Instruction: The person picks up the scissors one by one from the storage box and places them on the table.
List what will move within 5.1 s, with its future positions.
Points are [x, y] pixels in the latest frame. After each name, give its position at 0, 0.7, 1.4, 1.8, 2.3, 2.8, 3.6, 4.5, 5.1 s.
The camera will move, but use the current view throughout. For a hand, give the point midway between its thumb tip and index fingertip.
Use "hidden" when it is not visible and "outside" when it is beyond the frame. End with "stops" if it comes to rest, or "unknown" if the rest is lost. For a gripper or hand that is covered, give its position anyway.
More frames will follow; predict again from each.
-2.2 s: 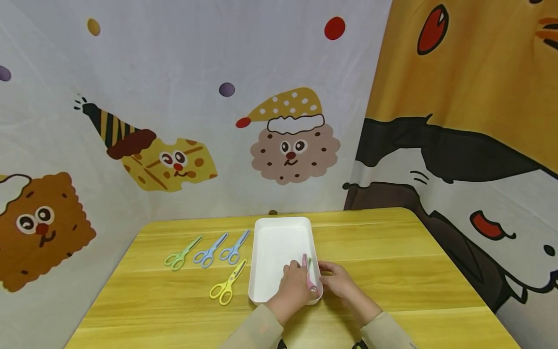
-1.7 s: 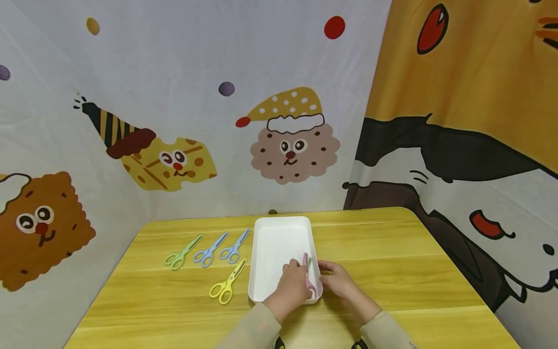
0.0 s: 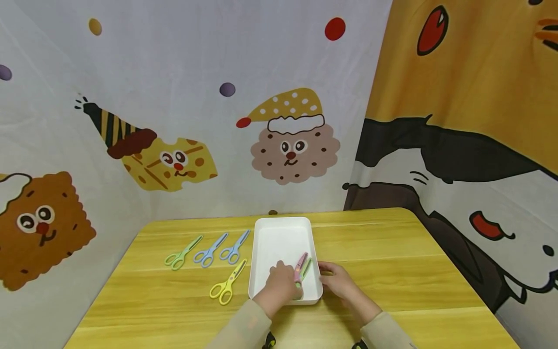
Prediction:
pink scissors: [298, 270] [295, 262] [289, 257] [285, 254] [280, 252] [272, 253] [254, 251] [236, 257] [225, 260]
left hand: [296, 290] [294, 279] [290, 273] [287, 269] [283, 268] [273, 267] [254, 266] [237, 269] [222, 273]

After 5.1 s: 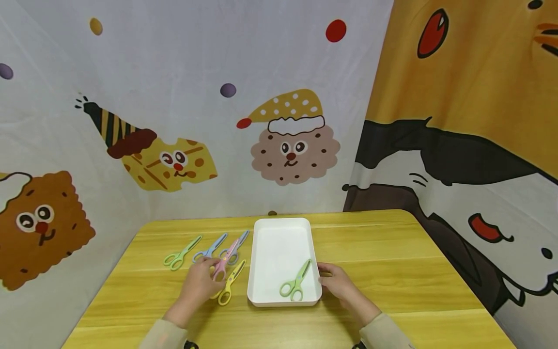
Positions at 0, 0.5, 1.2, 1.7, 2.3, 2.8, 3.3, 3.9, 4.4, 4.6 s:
pink scissors: [224, 261] [214, 266] [201, 271] [198, 276] [198, 280] stops
left hand: [221, 273] [212, 276] [198, 283] [194, 289] [194, 293] stops

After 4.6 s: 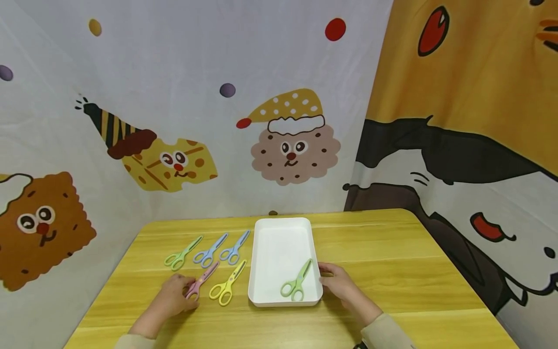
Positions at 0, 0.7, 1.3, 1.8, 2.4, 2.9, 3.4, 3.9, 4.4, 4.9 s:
left hand: [197, 294] [205, 269] [227, 258] [242, 257] [261, 259] [277, 260] unknown

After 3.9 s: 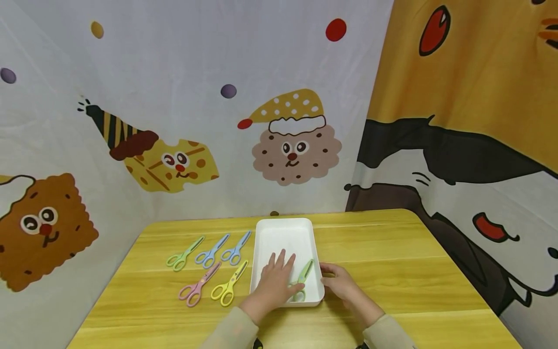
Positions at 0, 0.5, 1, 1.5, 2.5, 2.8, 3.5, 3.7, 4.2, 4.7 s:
green scissors: [301, 280] [301, 280] [301, 280] [299, 280] [294, 279] [292, 273] [287, 266] [285, 263] [278, 256] [264, 254]
left hand: [300, 271] [304, 280] [304, 290] [301, 289] [293, 291] [291, 285] [286, 277] [283, 274] [277, 269] [265, 265]

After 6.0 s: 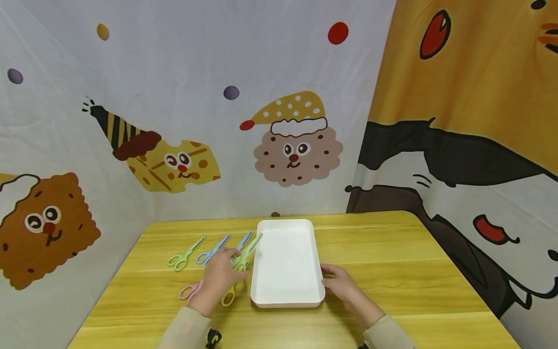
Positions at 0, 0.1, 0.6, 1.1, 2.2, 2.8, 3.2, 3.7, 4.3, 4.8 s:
green scissors: [244, 256] [243, 256] [236, 255] [226, 259] [204, 267] [194, 270] [185, 271] [177, 277] [174, 281] [172, 283]
left hand: [244, 266] [243, 266] [235, 267] [225, 270] [202, 279] [196, 280] [186, 282] [175, 286] [170, 293] [168, 294]

